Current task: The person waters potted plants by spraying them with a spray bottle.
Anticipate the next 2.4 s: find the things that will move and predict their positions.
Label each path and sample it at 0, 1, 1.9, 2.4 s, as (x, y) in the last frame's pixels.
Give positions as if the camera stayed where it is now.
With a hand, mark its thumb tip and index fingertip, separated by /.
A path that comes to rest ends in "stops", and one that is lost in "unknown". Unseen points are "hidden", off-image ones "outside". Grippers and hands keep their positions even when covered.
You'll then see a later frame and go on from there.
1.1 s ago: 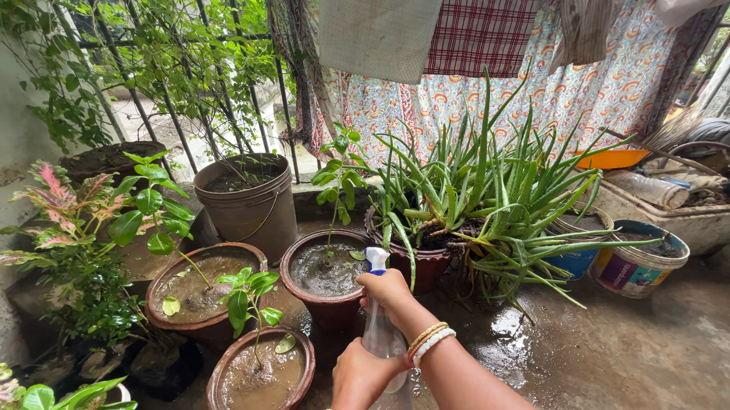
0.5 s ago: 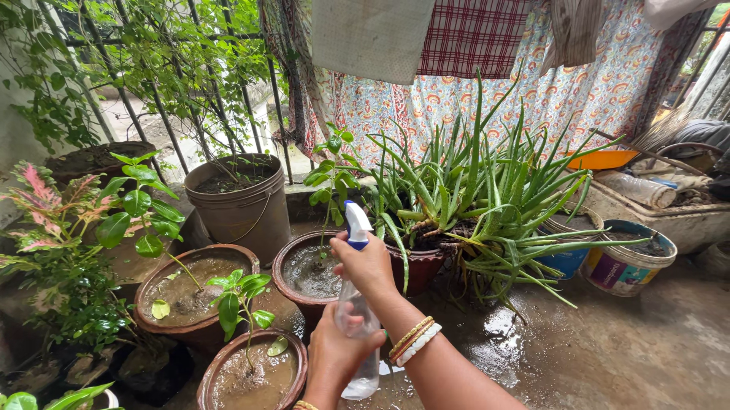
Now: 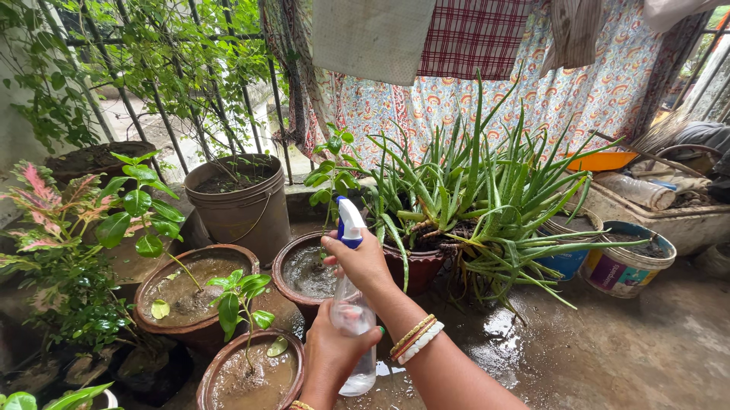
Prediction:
clear spray bottle with white and blue nozzle: (354, 303) (372, 325) (337, 314) (292, 325)
left hand: (380, 332)/(349, 311) (403, 359)/(366, 348) (366, 339)/(335, 322) (320, 348)/(293, 335)
right hand: (326, 240)/(335, 233) (345, 277)/(352, 283) (300, 253)/(310, 255) (250, 266)/(261, 270)

